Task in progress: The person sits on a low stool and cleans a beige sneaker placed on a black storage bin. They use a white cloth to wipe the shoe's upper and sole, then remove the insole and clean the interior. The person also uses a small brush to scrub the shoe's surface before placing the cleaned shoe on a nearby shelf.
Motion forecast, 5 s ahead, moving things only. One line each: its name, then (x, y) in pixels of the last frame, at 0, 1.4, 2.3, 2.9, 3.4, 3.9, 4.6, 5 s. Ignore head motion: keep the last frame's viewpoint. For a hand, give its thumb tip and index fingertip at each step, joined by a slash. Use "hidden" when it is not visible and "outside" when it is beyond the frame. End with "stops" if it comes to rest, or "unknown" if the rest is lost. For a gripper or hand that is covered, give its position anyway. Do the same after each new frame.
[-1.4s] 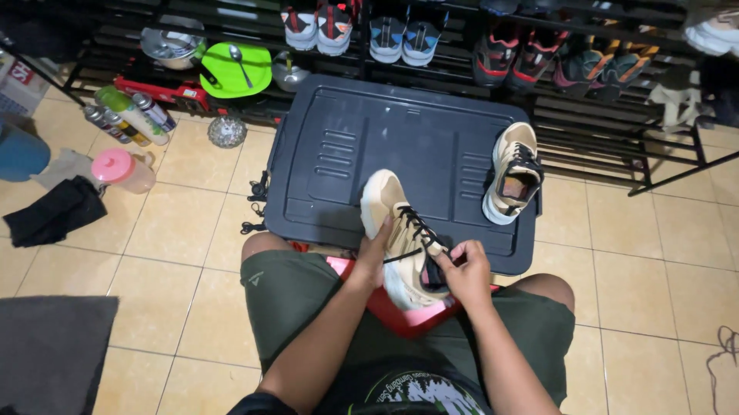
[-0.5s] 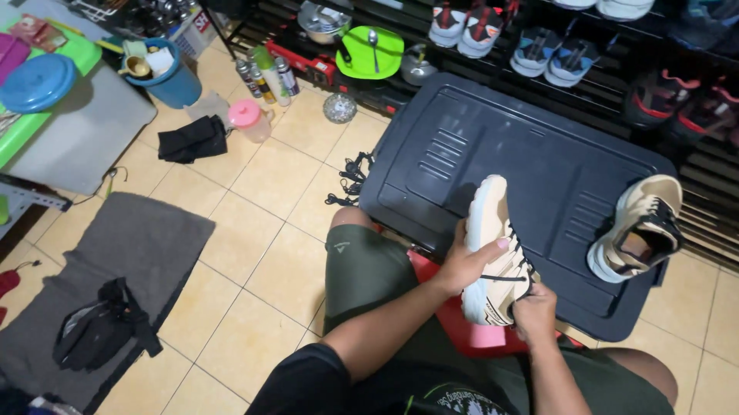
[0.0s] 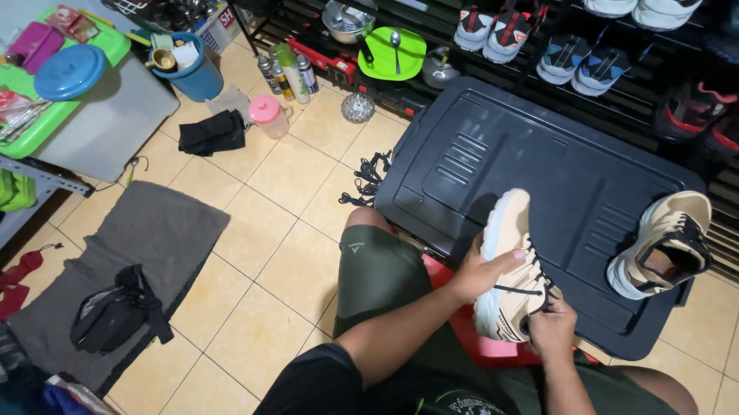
beige sneaker with black laces: (510, 267) (508, 272) (500, 254) (484, 240) (513, 270) (498, 279) stops
white shoe stuffing insert: hidden hidden (521, 290) (544, 285) (595, 280) stops
left hand: (521, 255)/(493, 231) (521, 252)/(499, 239) (520, 234)/(495, 228) (504, 213)/(477, 218) (524, 248)/(516, 252) (495, 255)/(483, 249) (500, 289)/(502, 263) (508, 281)/(508, 276)
right hand: (526, 297)/(528, 288) (525, 298)/(514, 298) (514, 302)/(541, 274) (579, 300)/(585, 288) (594, 287)/(638, 283) (510, 299)/(526, 280) (525, 295)/(535, 280) (510, 300)/(521, 277)

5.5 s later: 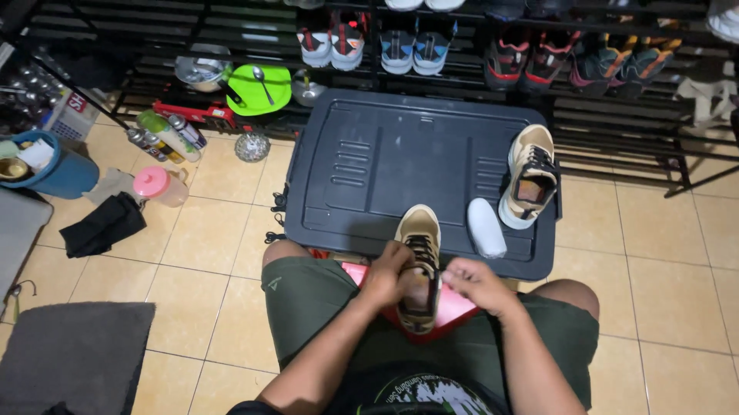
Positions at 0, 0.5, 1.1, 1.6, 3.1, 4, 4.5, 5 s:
left hand: (413, 272)/(411, 264) (422, 272)/(418, 249) (419, 273)/(415, 269) (426, 260)/(424, 247) (440, 244)/(440, 244) (433, 234)/(435, 237) (369, 227)/(383, 235) (425, 269)/(419, 251)
right hand: (443, 274)/(447, 279) (440, 263)/(443, 263) (432, 278)/(438, 270) (455, 253)/(456, 262) (494, 209)/(506, 207) (433, 248)/(432, 237) (557, 254)/(531, 257) (462, 282)/(462, 277)

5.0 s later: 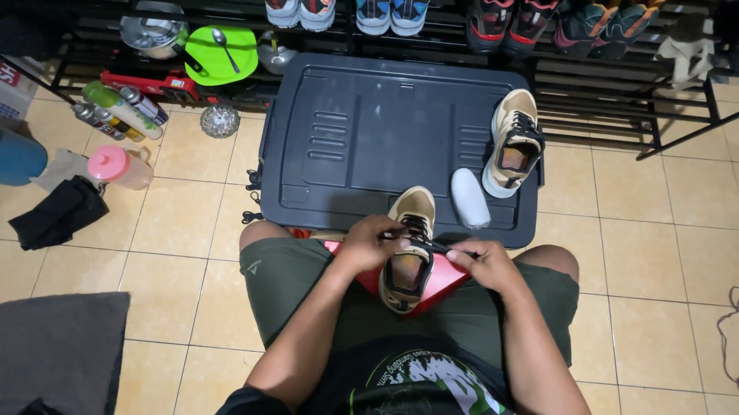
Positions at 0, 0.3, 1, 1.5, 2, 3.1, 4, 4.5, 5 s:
left hand: (411, 245)/(404, 227) (411, 252)/(407, 225) (419, 244)/(418, 237) (416, 239)/(417, 233) (424, 244)/(425, 242) (422, 240)/(415, 233) stops
right hand: (449, 256)/(448, 251) (453, 253)/(451, 253) (419, 270)/(423, 270) (431, 260)/(435, 262) (429, 258)/(446, 247) (431, 268)/(435, 255) (436, 268)/(446, 250) (432, 256)/(445, 234) (424, 256)/(433, 234)

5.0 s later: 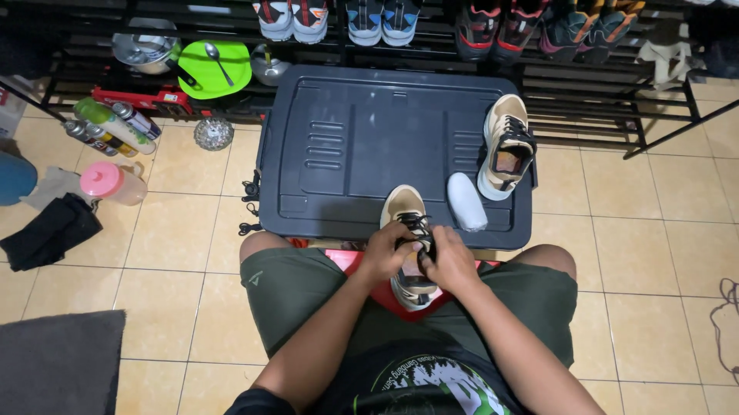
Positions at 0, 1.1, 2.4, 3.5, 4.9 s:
left hand: (418, 238)/(416, 237) (393, 245)/(394, 246) (402, 253)/(397, 251) (421, 287)/(420, 285) (411, 251)/(411, 235)
right hand: (424, 260)/(432, 238) (423, 253)/(429, 245) (424, 248)/(432, 244) (427, 252)/(436, 248) (406, 291)/(409, 280)

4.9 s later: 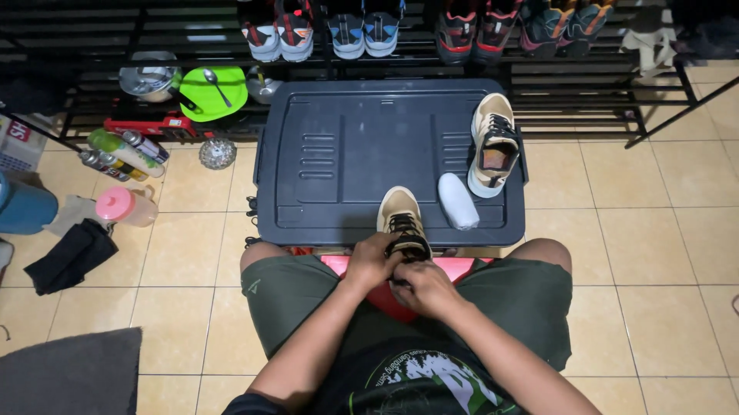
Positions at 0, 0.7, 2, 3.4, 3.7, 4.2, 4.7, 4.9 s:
beige sneaker with black laces: (404, 237) (404, 247) (381, 230) (384, 239) (385, 238) (360, 235) (376, 249) (376, 246)
left hand: (400, 252)/(399, 236) (409, 260)/(404, 245) (374, 222)/(369, 210) (378, 240)/(377, 215) (381, 236)/(378, 212) (330, 217)/(356, 212) (346, 216)/(382, 220) (350, 205)/(382, 216)
right hand: (396, 291)/(398, 280) (409, 262)/(405, 259) (424, 233)/(396, 230) (421, 253)/(397, 241) (422, 250)/(398, 237) (413, 264)/(406, 252) (412, 253)/(412, 248) (408, 245)/(408, 245)

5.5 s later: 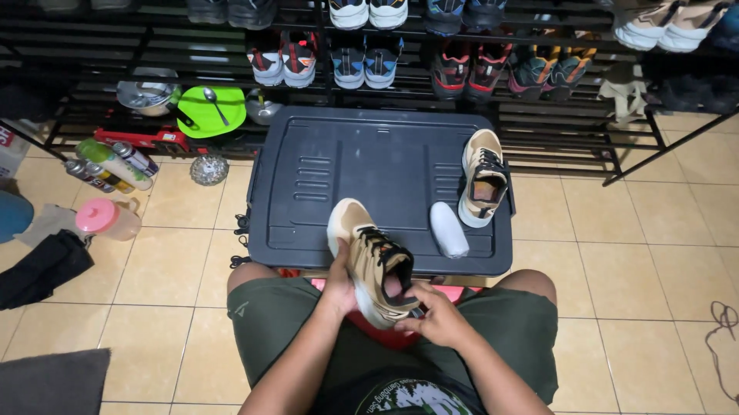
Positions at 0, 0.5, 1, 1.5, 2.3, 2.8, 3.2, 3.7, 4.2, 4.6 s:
beige sneaker with black laces: (373, 263) (390, 242) (391, 244) (446, 175) (449, 174) (456, 175) (454, 180) (461, 174) (390, 209) (364, 227)
beige sneaker with black laces: (483, 178) (483, 178) (483, 178) (483, 178) (489, 158) (500, 156) (499, 160) (498, 154) (423, 160) (401, 191)
left hand: (346, 231)/(375, 239) (382, 249)/(379, 245) (388, 248)/(380, 248) (395, 280)/(386, 266) (397, 282)/(391, 277) (393, 278)/(389, 276) (390, 275)/(388, 276) (392, 275)/(387, 278) (344, 231)/(396, 235) (333, 218)/(395, 220)
right hand: (396, 326)/(404, 302) (398, 309)/(410, 291) (397, 303)/(410, 281) (433, 205)/(448, 195) (443, 212)/(458, 191) (450, 215)/(468, 199) (449, 223)/(464, 200) (461, 204)/(469, 189) (409, 265)/(409, 232) (388, 280)/(384, 255)

